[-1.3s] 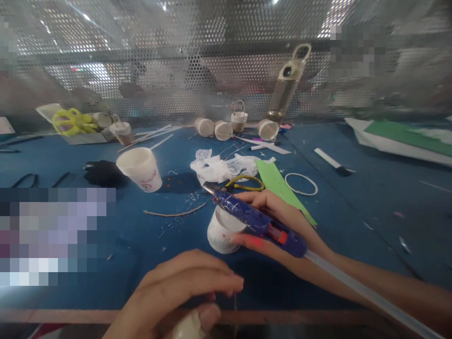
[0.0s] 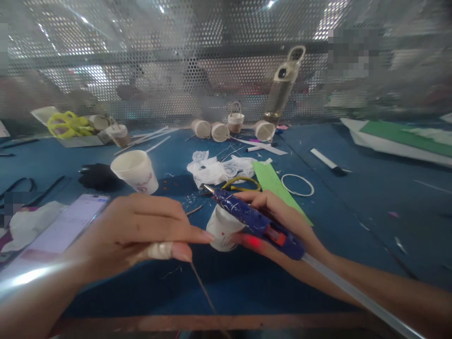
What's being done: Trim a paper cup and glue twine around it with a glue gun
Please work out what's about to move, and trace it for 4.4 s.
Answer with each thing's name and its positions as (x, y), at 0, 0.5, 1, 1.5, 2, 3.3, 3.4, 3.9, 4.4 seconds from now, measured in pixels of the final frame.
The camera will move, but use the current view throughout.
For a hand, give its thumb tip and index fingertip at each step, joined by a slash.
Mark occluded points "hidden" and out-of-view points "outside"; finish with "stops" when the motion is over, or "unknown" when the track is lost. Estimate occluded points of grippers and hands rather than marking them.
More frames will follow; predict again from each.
white printed paper cup, trimmed: (225, 229) (224, 223) (224, 221) (224, 219) (228, 215) (229, 204) (229, 203) (229, 201) (232, 199)
blue glue gun: (259, 224) (260, 221) (261, 216) (262, 215) (265, 212) (269, 197) (271, 195) (268, 188) (272, 186)
long piece of twine: (206, 294) (203, 293) (220, 297) (190, 277) (223, 260) (204, 244) (206, 242) (209, 233) (210, 228)
left hand: (193, 260)/(221, 244) (188, 266)/(234, 242) (185, 267)/(233, 264) (162, 219)/(182, 218) (197, 232)/(223, 216) (202, 204)/(217, 207) (202, 205)/(216, 207) (194, 203)/(214, 194) (198, 190)/(212, 183)
right hand: (232, 234)/(250, 221) (236, 231)/(253, 218) (236, 226)/(251, 214) (234, 227)/(252, 213) (238, 223)/(252, 211) (239, 210)/(252, 195) (240, 208)/(251, 193) (240, 202)/(250, 185) (243, 202)/(253, 184)

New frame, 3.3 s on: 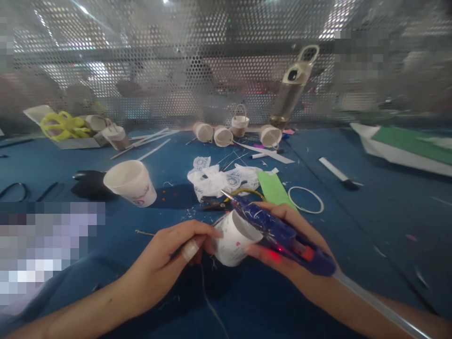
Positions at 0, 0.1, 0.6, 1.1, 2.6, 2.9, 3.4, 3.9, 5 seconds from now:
white printed paper cup, trimmed: (234, 238) (235, 237) (235, 233) (238, 231) (208, 238) (207, 235) (206, 233) (205, 233) (183, 244)
blue glue gun: (284, 235) (285, 233) (281, 221) (286, 220) (319, 274) (314, 272) (316, 274) (317, 273) (261, 218)
long piece of twine: (206, 292) (207, 290) (211, 273) (212, 271) (206, 301) (206, 300) (206, 300) (204, 301) (200, 323)
red and yellow scissors: (237, 196) (237, 196) (237, 196) (237, 196) (237, 196) (237, 196) (237, 196) (237, 196) (238, 217)
left hand: (203, 237)/(221, 240) (204, 238)/(220, 239) (194, 229)/(217, 223) (199, 217)/(215, 211) (222, 242)/(222, 222) (222, 242)/(219, 219) (221, 240)/(216, 217) (220, 238)/(214, 214) (167, 275)/(192, 215)
right hand: (247, 248)/(262, 230) (248, 245)/(262, 228) (247, 235)/(259, 214) (251, 237)/(263, 213) (271, 257)/(283, 265) (272, 252)/(289, 267) (269, 252)/(289, 263) (248, 240)/(266, 241) (257, 224)/(259, 215)

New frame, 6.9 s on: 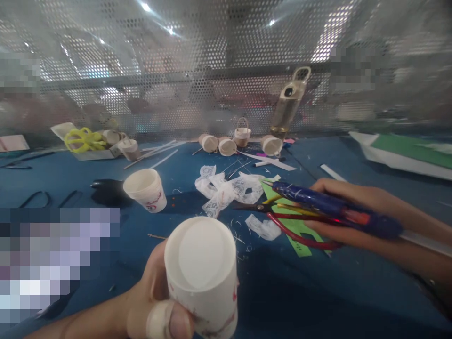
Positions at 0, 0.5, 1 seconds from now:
white printed paper cup, trimmed: (219, 273) (213, 265) (186, 254)
blue glue gun: (296, 199) (308, 184) (258, 244)
long piece of twine: (229, 277) (225, 332) (206, 328)
red and yellow scissors: (273, 200) (287, 186) (286, 189)

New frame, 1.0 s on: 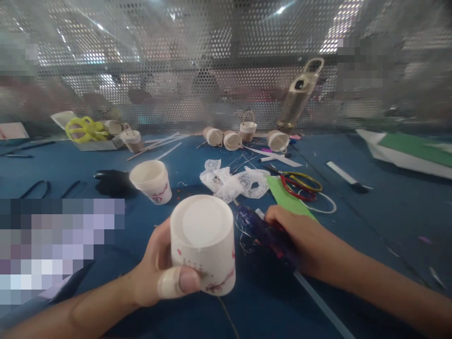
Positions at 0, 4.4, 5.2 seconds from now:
white printed paper cup, trimmed: (203, 244) (233, 251) (201, 226)
blue glue gun: (267, 237) hidden (323, 201)
long piece of twine: (229, 316) (240, 312) (228, 298)
light green paper strip: (288, 199) hidden (271, 198)
small white lace piece: hidden (270, 221) (240, 215)
left hand: (185, 275)/(210, 211) (236, 296)/(245, 233) (190, 234)/(208, 195)

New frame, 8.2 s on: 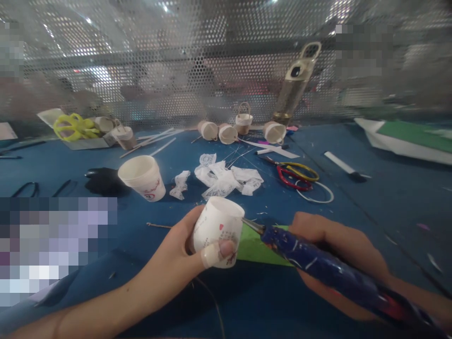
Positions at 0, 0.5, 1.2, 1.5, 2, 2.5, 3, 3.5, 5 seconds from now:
white printed paper cup, trimmed: (218, 232) (216, 227) (200, 214) (196, 214) (225, 288) (221, 288) (204, 274) (215, 250) (221, 248)
blue glue gun: (340, 275) (331, 277) (299, 254) (276, 255) (277, 259) stops
long piece of twine: (215, 301) (214, 298) (207, 298) (201, 307) outside outside (249, 249) (238, 307) (262, 309)
left hand: (236, 242)/(229, 217) (236, 238)/(223, 213) (208, 219)/(206, 193) (199, 222)/(204, 195) outside/(240, 249) (209, 322)/(245, 254) (181, 278)/(235, 248) (216, 268)/(227, 222) (243, 274)/(223, 216)
right hand: (296, 260)/(306, 262) (295, 253)/(311, 262) (287, 247)/(290, 243) (285, 257)/(268, 246) (261, 235)/(248, 236) (245, 240)/(241, 243) (260, 240)/(255, 235) (290, 272)/(281, 262) (260, 251)/(262, 262)

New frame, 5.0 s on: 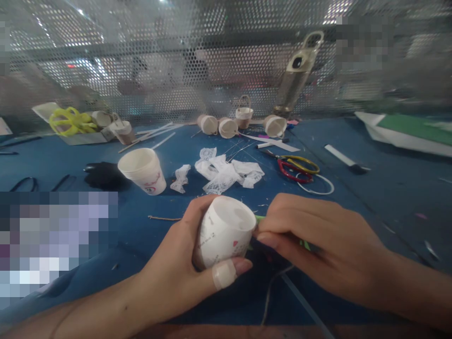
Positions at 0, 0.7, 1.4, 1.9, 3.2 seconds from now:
right hand: (265, 235)/(267, 247) (263, 234)/(270, 250) (265, 234)/(269, 248) (260, 229)/(263, 229) (254, 228)/(265, 237)

